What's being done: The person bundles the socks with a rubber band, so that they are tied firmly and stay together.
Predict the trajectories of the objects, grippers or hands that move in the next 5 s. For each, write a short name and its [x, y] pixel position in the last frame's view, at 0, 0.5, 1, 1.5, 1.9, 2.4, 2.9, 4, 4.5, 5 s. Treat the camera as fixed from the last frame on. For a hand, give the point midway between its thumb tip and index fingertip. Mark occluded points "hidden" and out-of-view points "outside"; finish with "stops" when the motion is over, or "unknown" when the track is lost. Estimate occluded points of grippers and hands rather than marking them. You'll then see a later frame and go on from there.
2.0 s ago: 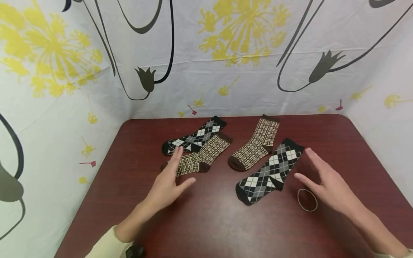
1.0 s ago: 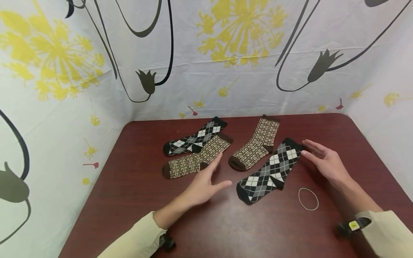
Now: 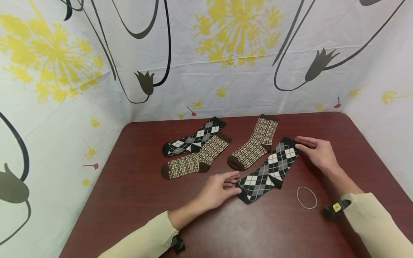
black and grey argyle sock: [270, 170] [269, 170] [269, 170] [269, 169] [267, 171] [261, 173] [246, 180] [234, 196] stops
left hand: [244, 181] [246, 184] [246, 190] [242, 187] [238, 187] [228, 184] [207, 183] [190, 187] stops
right hand: [300, 141] [299, 142] [299, 143] [300, 144] [302, 146] [298, 153] [294, 166] [284, 189] stops

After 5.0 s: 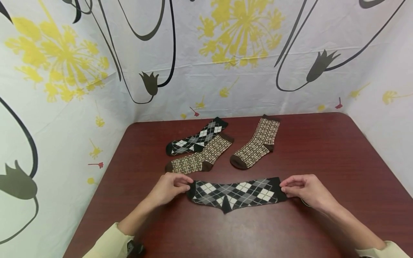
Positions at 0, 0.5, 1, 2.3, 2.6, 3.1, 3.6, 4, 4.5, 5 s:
left hand: [195, 186] [195, 184] [193, 179] [175, 151] [170, 145] [168, 141] [172, 142] stops
right hand: [285, 189] [284, 183] [285, 176] [278, 143] [268, 130] [249, 121] [237, 117] [229, 116] [227, 120] [226, 122]

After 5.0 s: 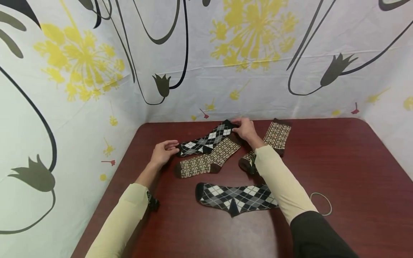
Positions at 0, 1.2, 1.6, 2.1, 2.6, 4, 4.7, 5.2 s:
black and grey argyle sock: [207, 140] [208, 141] [205, 137] [206, 136] [217, 137] [249, 168] [247, 183] [246, 193]
left hand: [182, 145] [182, 147] [178, 141] [177, 136] [186, 138] [209, 159] [204, 173] [205, 181]
right hand: [236, 125] [236, 126] [235, 122] [239, 121] [252, 121] [292, 150] [292, 164] [294, 175]

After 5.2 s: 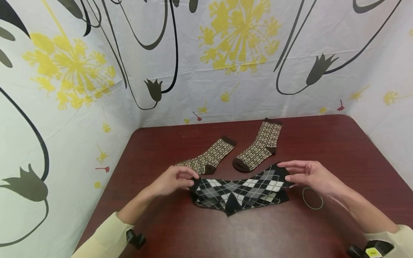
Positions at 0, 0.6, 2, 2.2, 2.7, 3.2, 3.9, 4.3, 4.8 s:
left hand: [199, 182] [198, 189] [199, 191] [198, 192] [198, 193] [198, 192] [199, 186] [199, 184] [201, 179]
right hand: [286, 171] [283, 182] [282, 187] [282, 187] [282, 188] [282, 187] [280, 181] [280, 182] [280, 175]

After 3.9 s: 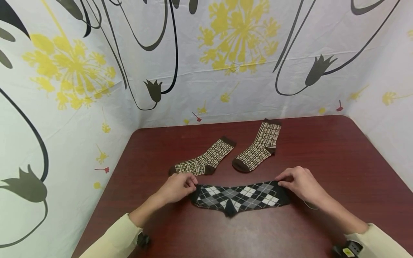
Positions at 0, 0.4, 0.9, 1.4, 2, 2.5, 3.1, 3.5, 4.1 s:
black and grey argyle sock: [239, 198] [239, 198] [240, 191] stops
left hand: [199, 187] [199, 185] [200, 180] [201, 177] [204, 162] [217, 152] [236, 160] [240, 161] [242, 164]
right hand: [280, 181] [279, 182] [279, 175] [279, 171] [281, 155] [284, 138] [285, 127] [286, 124] [284, 122]

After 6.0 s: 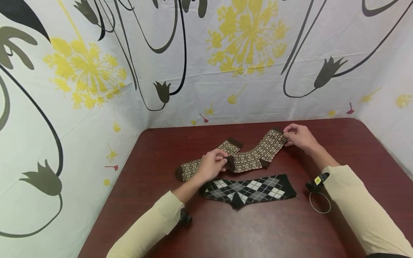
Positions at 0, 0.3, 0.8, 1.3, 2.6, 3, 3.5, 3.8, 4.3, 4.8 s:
brown and beige patterned sock: [258, 155] [254, 158] [250, 162] [244, 163] [242, 178] [244, 186] [244, 190] stops
left hand: [231, 159] [226, 157] [220, 160] [212, 161] [205, 169] [206, 175] [206, 181] stops
right hand: [287, 133] [285, 138] [280, 142] [284, 146] [291, 169] [291, 175] [290, 181] [288, 181] stops

